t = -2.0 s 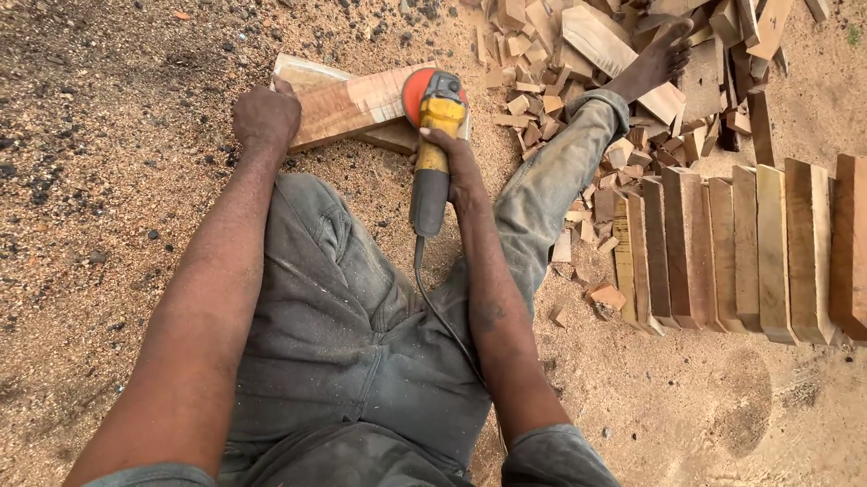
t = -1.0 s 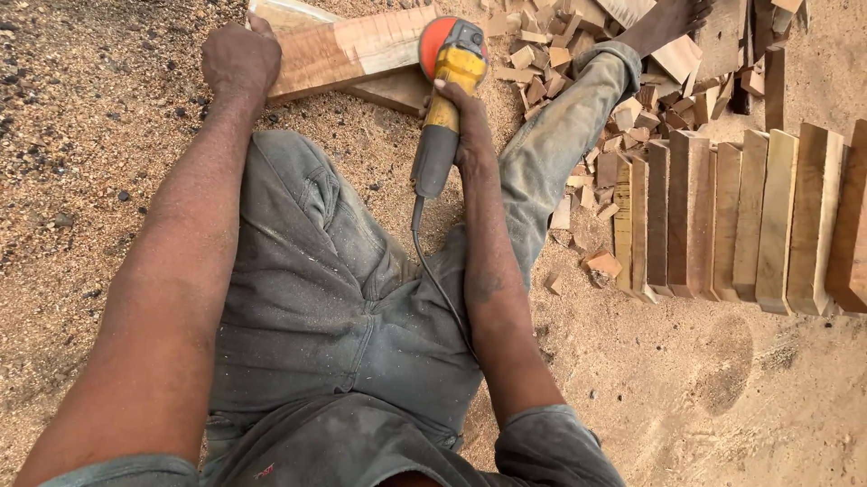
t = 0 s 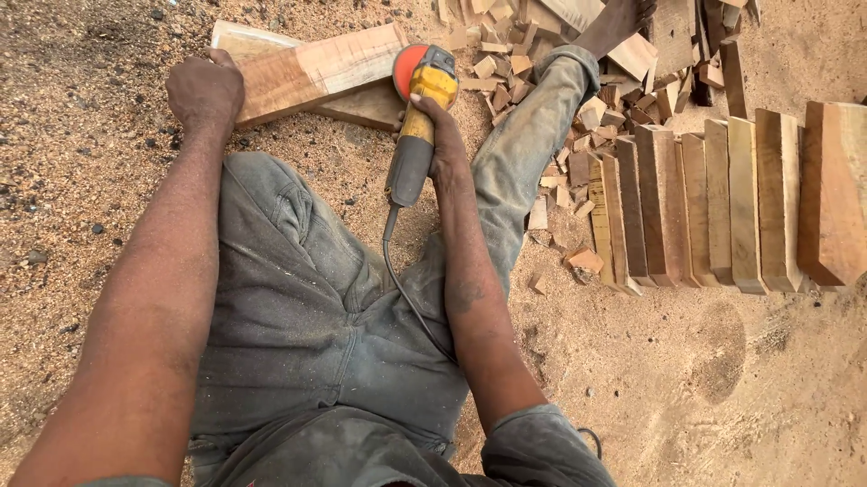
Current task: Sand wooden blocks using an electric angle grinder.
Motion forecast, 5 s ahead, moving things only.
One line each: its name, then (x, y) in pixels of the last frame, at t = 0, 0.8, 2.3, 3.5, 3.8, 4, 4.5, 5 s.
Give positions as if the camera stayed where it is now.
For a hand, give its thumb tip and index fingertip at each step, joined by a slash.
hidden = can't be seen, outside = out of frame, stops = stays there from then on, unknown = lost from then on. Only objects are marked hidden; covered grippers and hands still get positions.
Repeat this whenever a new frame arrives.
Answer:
yellow angle grinder with orange disc: (421, 116) (419, 96) (458, 147) (393, 127) (443, 126) (427, 133) (440, 140) (437, 141)
reddish wooden block with angled ends: (312, 73) (326, 68) (336, 85) (343, 85) (342, 85) stops
left hand: (213, 48)/(217, 85) (296, 130)/(260, 57) (284, 113)/(267, 18) (293, 121)/(272, 50) (288, 124)/(263, 52) stops
right hand: (415, 95)/(409, 100) (411, 78)/(406, 79) (455, 133)/(446, 133) (382, 114)/(381, 117) (432, 113)/(426, 118) (419, 120)/(414, 124) (429, 125)/(424, 129) (423, 129)/(420, 130)

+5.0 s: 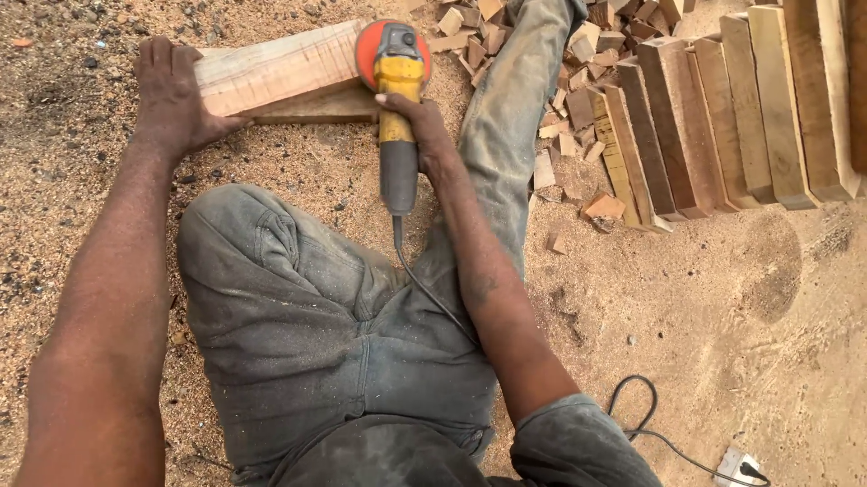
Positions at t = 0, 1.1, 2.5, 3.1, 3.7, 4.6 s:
yellow angle grinder with orange disc: (397, 108) (401, 105) (395, 155) (417, 147) (324, 129) (280, 130)
reddish wooden block with angled ends: (282, 70) (284, 76) (252, 53) (259, 71) (297, 76) (300, 68)
left hand: (245, 127)/(193, 58) (238, 135)/(186, 63) (215, 109)/(141, 60) (202, 115)/(126, 87) (239, 109)/(193, 71) (234, 104)/(191, 69)
right hand: (378, 100)/(378, 100) (387, 90)/(385, 95) (381, 140)/(378, 139) (420, 132)/(397, 131) (302, 114)/(304, 114) (255, 123)/(262, 131)

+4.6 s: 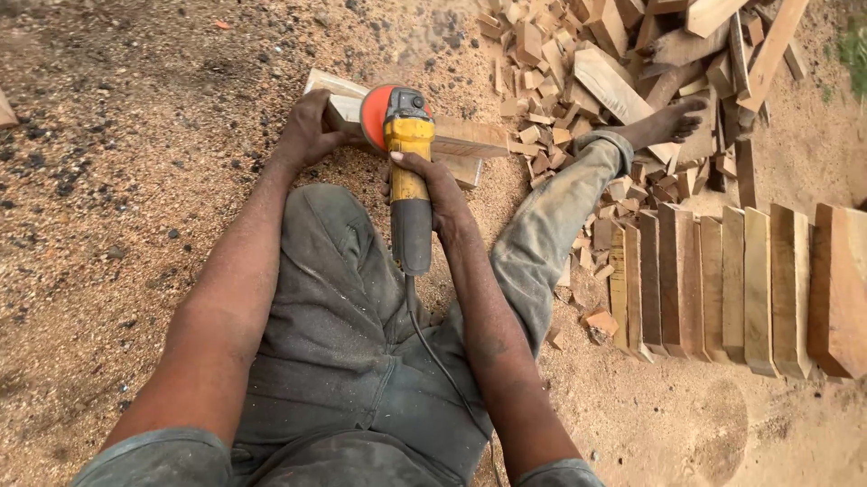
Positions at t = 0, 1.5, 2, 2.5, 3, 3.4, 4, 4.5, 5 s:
yellow angle grinder with orange disc: (409, 168) (436, 179) (425, 182) (490, 186) (476, 186) (477, 185) (493, 191) (403, 180) (483, 182)
reddish wooden block with angled ends: (417, 130) (410, 134) (412, 136) (401, 133) (395, 132) (391, 132) (402, 133) (413, 132) (405, 132)
right hand: (398, 156)/(391, 164) (427, 165)/(421, 170) (419, 169)/(417, 166) (488, 168)/(477, 171) (475, 169)/(464, 171) (475, 169)/(464, 172) (493, 171)/(480, 173) (394, 174)/(386, 171) (481, 169)/(471, 169)

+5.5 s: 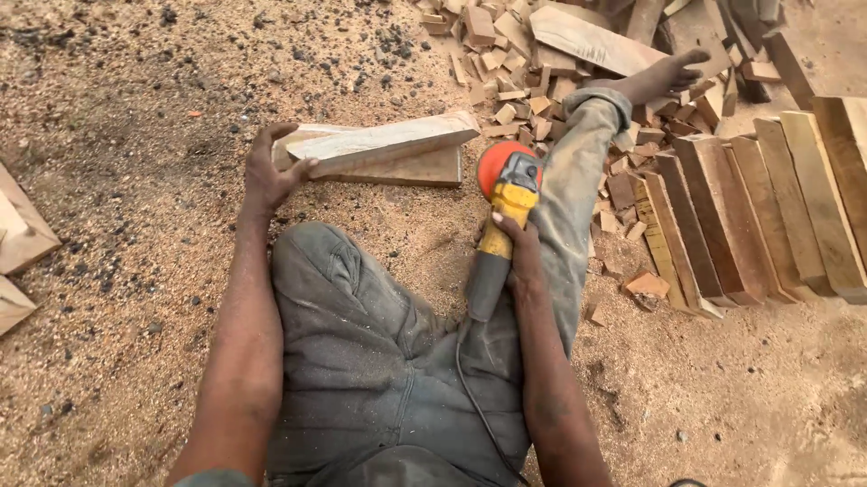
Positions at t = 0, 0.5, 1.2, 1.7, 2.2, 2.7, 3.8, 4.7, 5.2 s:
yellow angle grinder with orange disc: (503, 225) (489, 222) (474, 226) (471, 181) (396, 156) (473, 149) (426, 134) (445, 148) (412, 156)
reddish wooden block with angled ends: (383, 143) (382, 121) (365, 131) (380, 137) (380, 135) (398, 134) (390, 86) (377, 120) (372, 125)
left hand: (324, 161)/(296, 128) (373, 127)/(375, 109) (364, 151)/(370, 117) (353, 178)/(326, 117) (344, 173)/(323, 116) (350, 176)/(330, 117) (351, 128)/(327, 66) (337, 160)/(316, 102) (338, 165)/(317, 108)
right hand: (496, 214)/(491, 209) (486, 214)/(476, 207) (477, 224)/(467, 217) (465, 167)/(459, 170) (385, 142)/(385, 149) (462, 131)/(459, 135) (415, 119)/(416, 121) (435, 134)/(431, 141) (402, 143)/(403, 144)

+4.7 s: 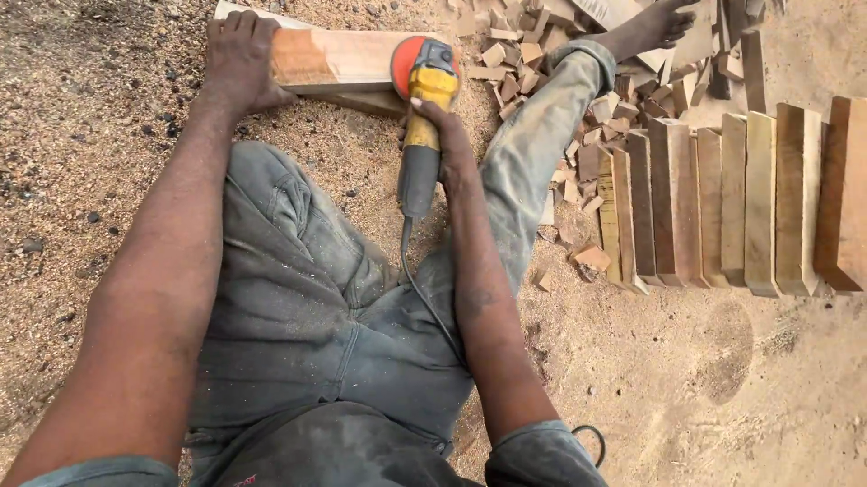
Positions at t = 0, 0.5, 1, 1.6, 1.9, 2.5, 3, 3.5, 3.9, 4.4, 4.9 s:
yellow angle grinder with orange disc: (425, 119) (386, 123) (459, 140) (479, 140) (465, 140) (423, 128) (404, 136) (405, 147) (437, 151) (450, 152) (443, 128)
reddish wooden block with angled ends: (345, 61) (339, 67) (360, 78) (333, 73) (339, 76) (334, 81) (336, 80) stops
left hand: (292, 102)/(270, 24) (293, 109)/(271, 32) (314, 114)/(283, 41) (327, 119)/(326, 24) (294, 121)/(264, 30) (288, 120)/(269, 39) (287, 117)/(269, 42) stops
right hand: (416, 102)/(410, 106) (377, 107)/(376, 105) (456, 118)/(450, 117) (481, 125)/(472, 120) (465, 121)/(453, 118) (416, 107)/(409, 108) (395, 122)/(392, 122) (398, 138)/(395, 135) (427, 137)/(420, 139) (443, 133)/(435, 138) (435, 109)/(427, 110)

